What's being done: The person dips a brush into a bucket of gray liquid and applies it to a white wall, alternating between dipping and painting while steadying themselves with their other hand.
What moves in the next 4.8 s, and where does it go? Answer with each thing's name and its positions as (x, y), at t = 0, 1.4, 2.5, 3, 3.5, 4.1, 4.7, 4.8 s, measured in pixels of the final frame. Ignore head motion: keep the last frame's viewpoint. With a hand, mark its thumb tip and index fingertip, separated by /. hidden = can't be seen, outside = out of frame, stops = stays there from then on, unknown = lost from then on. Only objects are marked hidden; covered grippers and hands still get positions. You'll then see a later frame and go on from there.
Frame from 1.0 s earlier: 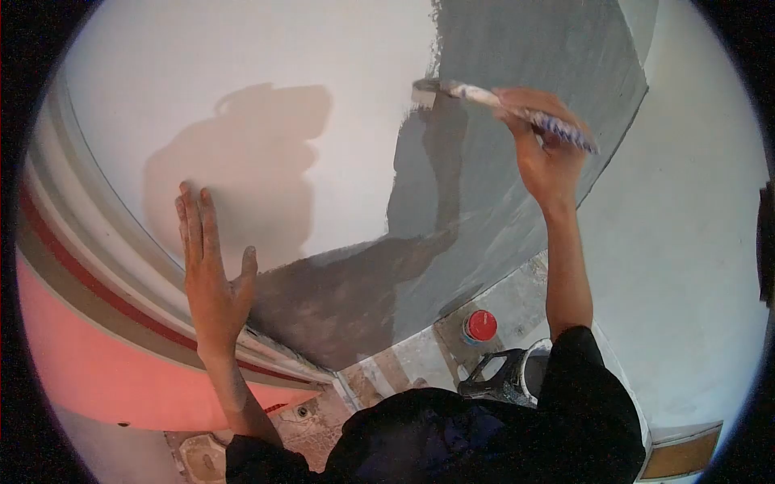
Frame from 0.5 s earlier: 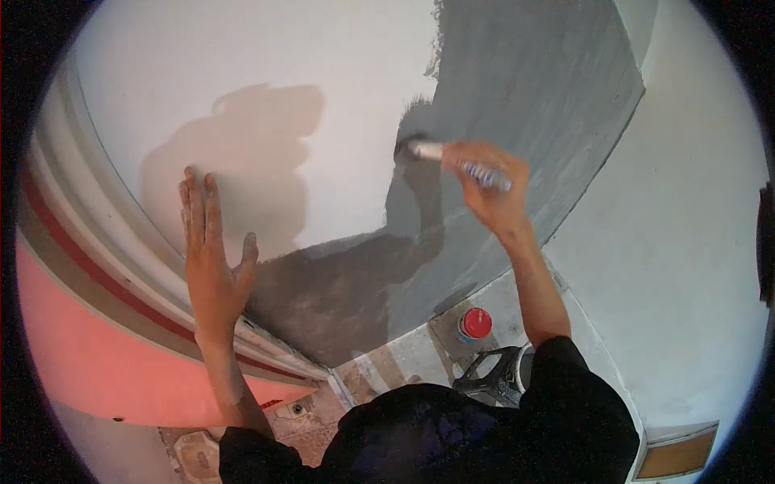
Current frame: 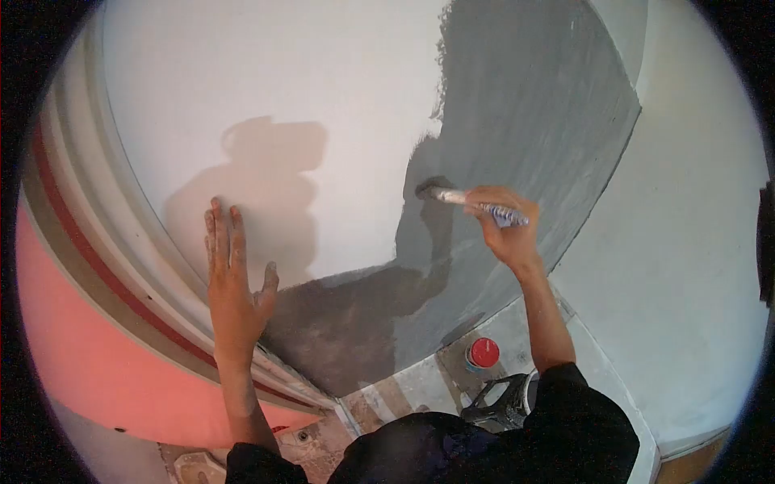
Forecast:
paintbrush with blue patterned handle: (472, 203) (523, 111) (497, 129) (492, 153) (491, 175) (482, 187) (482, 110) (492, 99)
right hand: (477, 201)/(471, 194) (515, 109)/(515, 102) (489, 130)/(497, 124) (482, 153)/(488, 148) (475, 172)/(479, 170) (466, 184)/(464, 176) (471, 114)/(470, 105) (483, 104)/(480, 94)

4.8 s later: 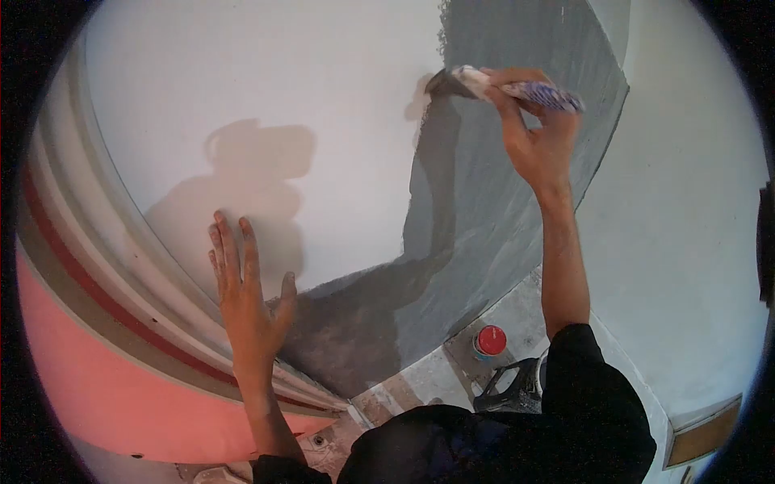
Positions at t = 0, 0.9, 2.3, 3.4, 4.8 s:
paintbrush with blue patterned handle: (503, 88) (514, 50) (482, 122) (501, 64) (580, 385)
left hand: (279, 276)/(247, 216) (279, 275)/(248, 215) (287, 269)/(246, 213) (286, 271)/(244, 215) (519, 421)/(516, 406)
right hand: (493, 93)/(490, 83) (512, 61)/(507, 49) (489, 126)/(483, 117) (510, 46)/(502, 31) (581, 384)/(580, 382)

